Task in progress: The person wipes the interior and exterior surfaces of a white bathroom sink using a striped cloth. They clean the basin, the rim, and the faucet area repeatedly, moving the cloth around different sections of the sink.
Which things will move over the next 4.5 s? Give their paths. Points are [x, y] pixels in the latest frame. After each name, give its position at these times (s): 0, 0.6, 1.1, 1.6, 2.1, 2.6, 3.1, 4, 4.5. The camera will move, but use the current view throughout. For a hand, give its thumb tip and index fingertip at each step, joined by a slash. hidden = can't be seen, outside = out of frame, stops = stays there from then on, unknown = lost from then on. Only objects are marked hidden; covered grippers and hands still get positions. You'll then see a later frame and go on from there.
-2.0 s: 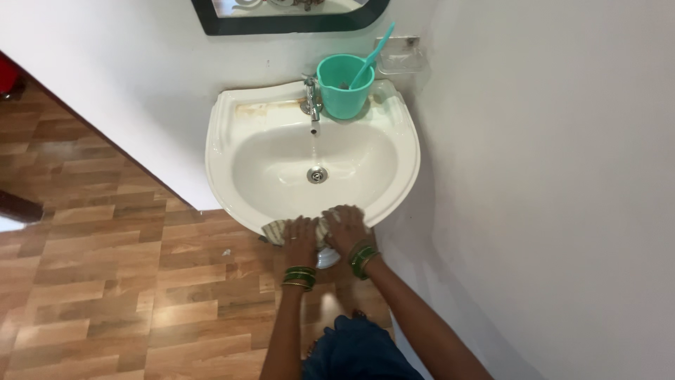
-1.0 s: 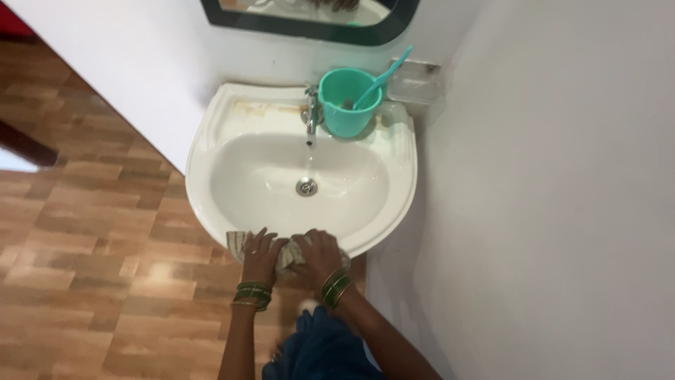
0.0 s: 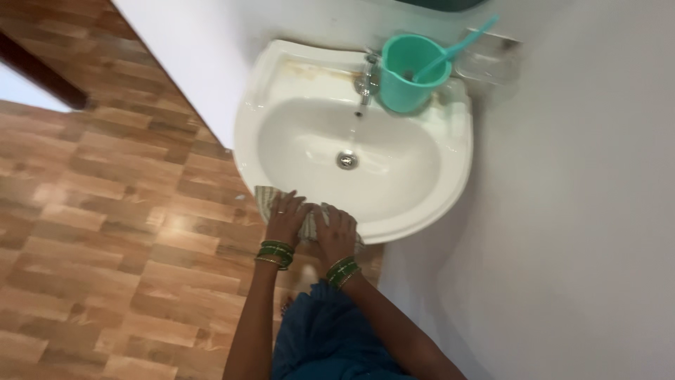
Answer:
striped beige cloth: [304, 220] [269, 178] [255, 181] [320, 214] [359, 244] [320, 238] [370, 214] [313, 153] [338, 204]
left hand: [295, 226]/[310, 205] [258, 180]/[272, 144] [249, 175]/[258, 147] [315, 206]/[319, 188] [346, 245]/[355, 227] [318, 252]/[320, 222] [375, 215]/[378, 208] [314, 175]/[310, 148] [327, 212]/[333, 195]
right hand: [310, 237]/[316, 202] [261, 201]/[279, 159] [249, 199]/[255, 161] [317, 235]/[321, 200] [366, 264]/[366, 225] [333, 245]/[329, 223] [388, 204]/[382, 190] [317, 158]/[318, 132] [345, 211]/[325, 191]

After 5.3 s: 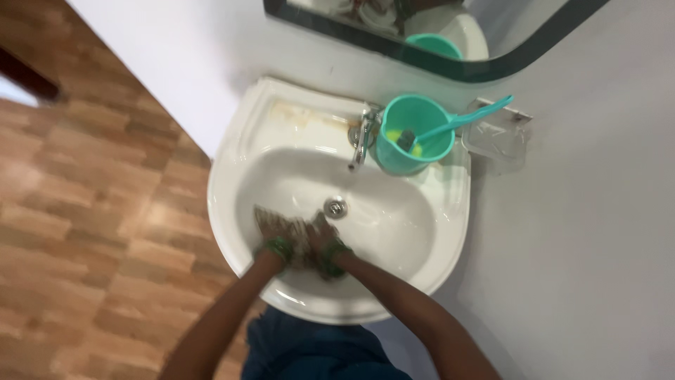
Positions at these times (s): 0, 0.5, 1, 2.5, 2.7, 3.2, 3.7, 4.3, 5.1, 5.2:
striped beige cloth: [298, 236] [271, 186] [253, 198] [312, 236] [375, 245] [336, 269] [300, 191] [251, 237] [241, 184] [247, 178]
left hand: [291, 258]/[293, 238] [273, 211]/[272, 186] [262, 221]/[259, 203] [306, 259]/[305, 245] [373, 278]/[375, 260] [316, 276]/[318, 271] [282, 204]/[297, 180] [234, 250]/[244, 229] [213, 180]/[229, 166] [213, 167]/[224, 155]
right hand: [307, 236]/[305, 219] [277, 203]/[287, 173] [270, 209]/[265, 187] [308, 247]/[308, 226] [377, 251]/[379, 226] [319, 276]/[335, 262] [293, 206]/[310, 187] [268, 255]/[272, 250] [252, 189]/[279, 181] [263, 183]/[283, 180]

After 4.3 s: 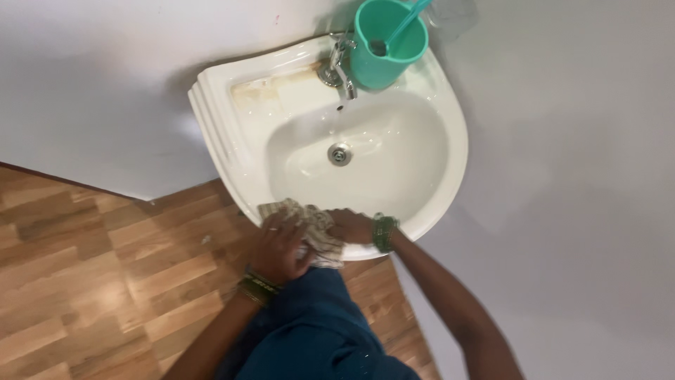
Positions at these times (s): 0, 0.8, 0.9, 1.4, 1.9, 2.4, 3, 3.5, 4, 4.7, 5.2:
striped beige cloth: [306, 227] [269, 185] [273, 175] [255, 97] [269, 80] [248, 105] [272, 108] [271, 110] [277, 82] [246, 97] [261, 131]
left hand: [310, 247]/[303, 223] [240, 199]/[247, 175] [234, 186]/[239, 167] [260, 123]/[248, 95] [289, 100]/[280, 83] [264, 136]/[257, 125] [272, 116]/[257, 98] [249, 105]/[242, 101] [265, 97]/[250, 80] [233, 101]/[216, 82] [250, 155]/[230, 123]
right hand: [329, 232]/[323, 226] [283, 182]/[298, 159] [294, 170]/[302, 155] [273, 118]/[275, 90] [298, 96]/[297, 77] [276, 109]/[271, 88] [298, 110]/[300, 88] [292, 108]/[290, 83] [305, 85]/[316, 61] [240, 101]/[254, 71] [272, 116]/[278, 104]

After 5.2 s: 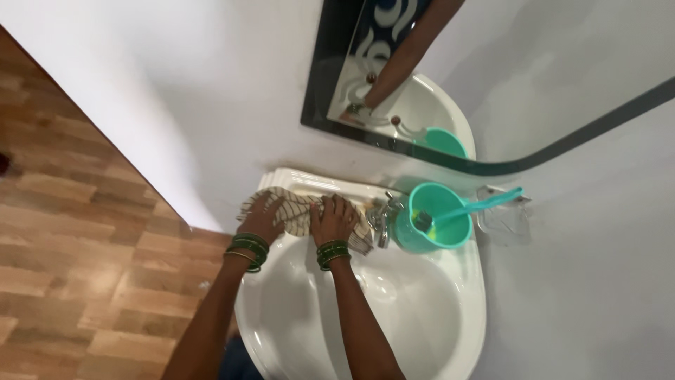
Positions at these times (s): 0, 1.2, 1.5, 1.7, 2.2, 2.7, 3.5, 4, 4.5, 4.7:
striped beige cloth: [299, 213] [281, 223] [265, 273] [256, 312] [250, 320] [281, 216] [293, 196] [277, 236] [257, 304] [264, 306]
left hand: [281, 227]/[282, 197] [273, 250]/[264, 222] [269, 298]/[261, 268] [259, 340]/[253, 309] [260, 341]/[244, 313] [270, 235]/[259, 211] [283, 204]/[271, 185] [265, 260]/[257, 238] [241, 325]/[247, 303] [245, 322]/[249, 301]
right hand: [314, 207]/[324, 201] [267, 228]/[277, 208] [264, 282]/[273, 261] [256, 324]/[264, 298] [265, 326]/[270, 297] [278, 219]/[287, 196] [289, 195]/[298, 178] [274, 248]/[283, 224] [261, 309]/[268, 283] [272, 302]/[281, 277]

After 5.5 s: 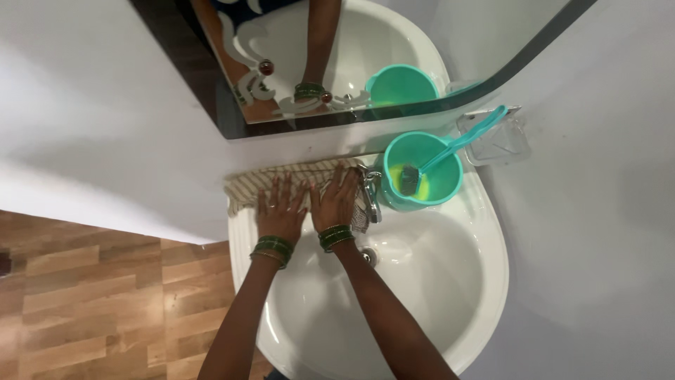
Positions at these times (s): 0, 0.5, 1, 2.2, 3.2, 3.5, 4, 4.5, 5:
striped beige cloth: [304, 182] [290, 193] [265, 228] [249, 293] [280, 352] [277, 309] [276, 230] [270, 244] [272, 277]
left hand: [306, 208]/[307, 178] [285, 212]/[281, 191] [255, 252]/[257, 234] [255, 312]/[239, 291] [294, 370]/[273, 344] [281, 322]/[259, 295] [268, 240]/[250, 210] [261, 257]/[242, 230] [272, 294]/[259, 266]
right hand: [310, 183]/[342, 161] [294, 194]/[322, 166] [262, 229]/[267, 211] [243, 319]/[250, 289] [313, 356]/[319, 337] [303, 308]/[303, 288] [272, 236]/[273, 209] [264, 244]/[262, 227] [282, 281]/[282, 260]

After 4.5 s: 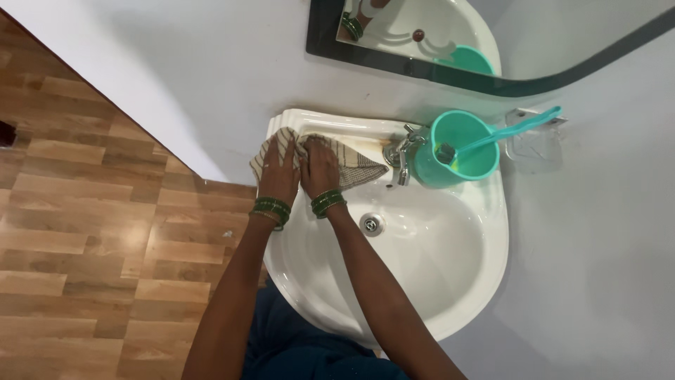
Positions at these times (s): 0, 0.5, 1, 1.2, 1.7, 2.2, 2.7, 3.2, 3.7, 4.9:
striped beige cloth: [309, 160] [305, 187] [329, 156] [319, 153] [327, 137] [340, 130] [300, 167] [303, 160] [298, 166] [289, 136]
left hand: [298, 169]/[291, 138] [298, 203]/[298, 173] [325, 168]/[322, 145] [312, 154]/[307, 130] [309, 146]/[313, 121] [331, 141]/[331, 110] [288, 181]/[278, 152] [294, 166]/[286, 138] [290, 171]/[280, 147] [283, 147]/[277, 121]
right hand: [304, 158]/[307, 144] [312, 193]/[318, 175] [338, 154]/[360, 141] [322, 150]/[332, 136] [334, 134]/[369, 113] [346, 134]/[383, 118] [303, 174]/[305, 150] [307, 161]/[311, 140] [299, 161]/[301, 139] [281, 132]/[291, 113]

